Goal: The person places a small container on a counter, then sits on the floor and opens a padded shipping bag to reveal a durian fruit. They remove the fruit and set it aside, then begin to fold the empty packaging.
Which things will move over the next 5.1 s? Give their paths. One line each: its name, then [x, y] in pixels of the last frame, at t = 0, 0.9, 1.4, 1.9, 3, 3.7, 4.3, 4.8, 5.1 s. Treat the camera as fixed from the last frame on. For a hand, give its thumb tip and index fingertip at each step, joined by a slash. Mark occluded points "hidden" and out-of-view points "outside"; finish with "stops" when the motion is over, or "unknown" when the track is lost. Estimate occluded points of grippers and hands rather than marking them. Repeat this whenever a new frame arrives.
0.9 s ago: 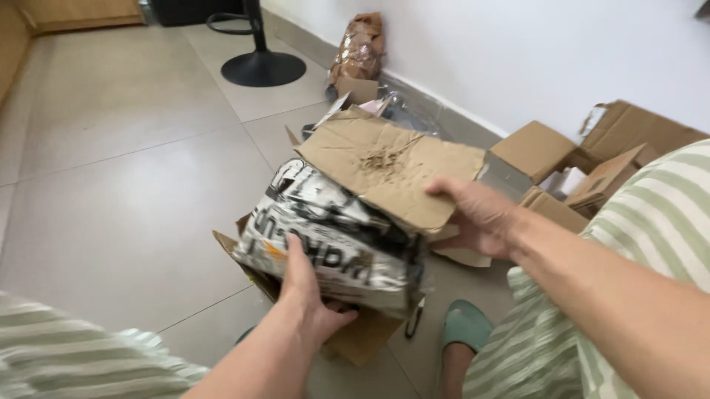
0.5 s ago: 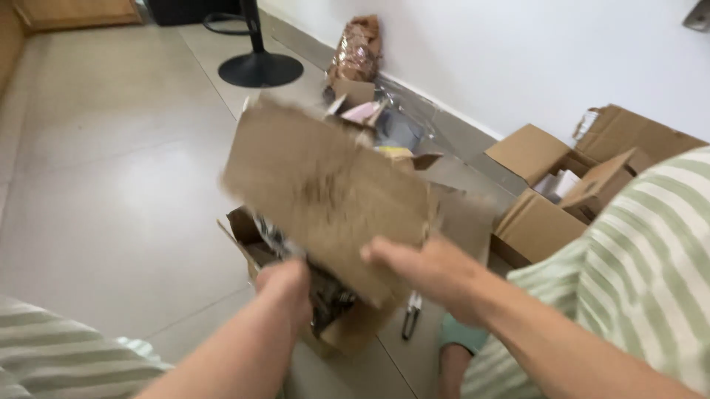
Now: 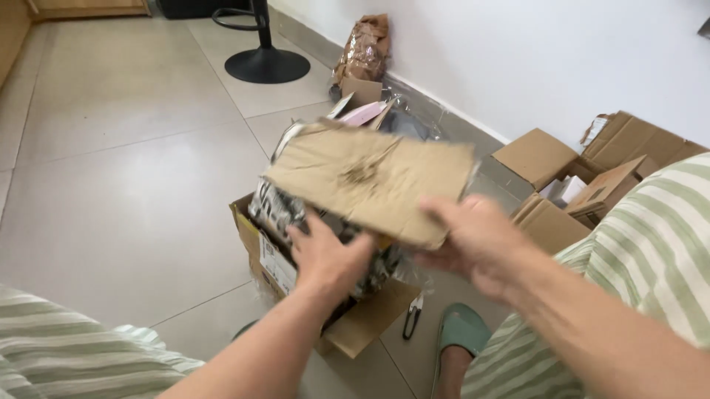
torn black-and-white printed carton: [322, 238] [336, 224] [328, 240] [330, 233] [397, 210] [334, 318] stops
stained brown cardboard sheet: [368, 177] [359, 198] [359, 198] [345, 195] [390, 219] [306, 367] stops
open Boxme box with shipping label and paper filler: [316, 283] [313, 293] [290, 278] [298, 276] [100, 252] [189, 170] [220, 148] [105, 227] [125, 193]
clear plastic scrap: hidden hidden hidden hidden [164, 256] [242, 203] [265, 209] [339, 268] [310, 285]
left hand: [363, 229]/[297, 201] [313, 275]/[251, 269] [301, 284]/[294, 294] [298, 284]/[301, 290] [186, 240]/[199, 238] [240, 216]/[258, 216] [251, 211]/[253, 207] [173, 242]/[175, 244] [187, 230]/[196, 231]
right hand: [420, 194]/[414, 208] [414, 171]/[427, 188] [402, 144]/[419, 163] [376, 163]/[385, 155] [462, 220]/[446, 228] [343, 194]/[331, 143] [283, 214]/[289, 197] [361, 274]/[377, 263] [343, 212]/[364, 238]

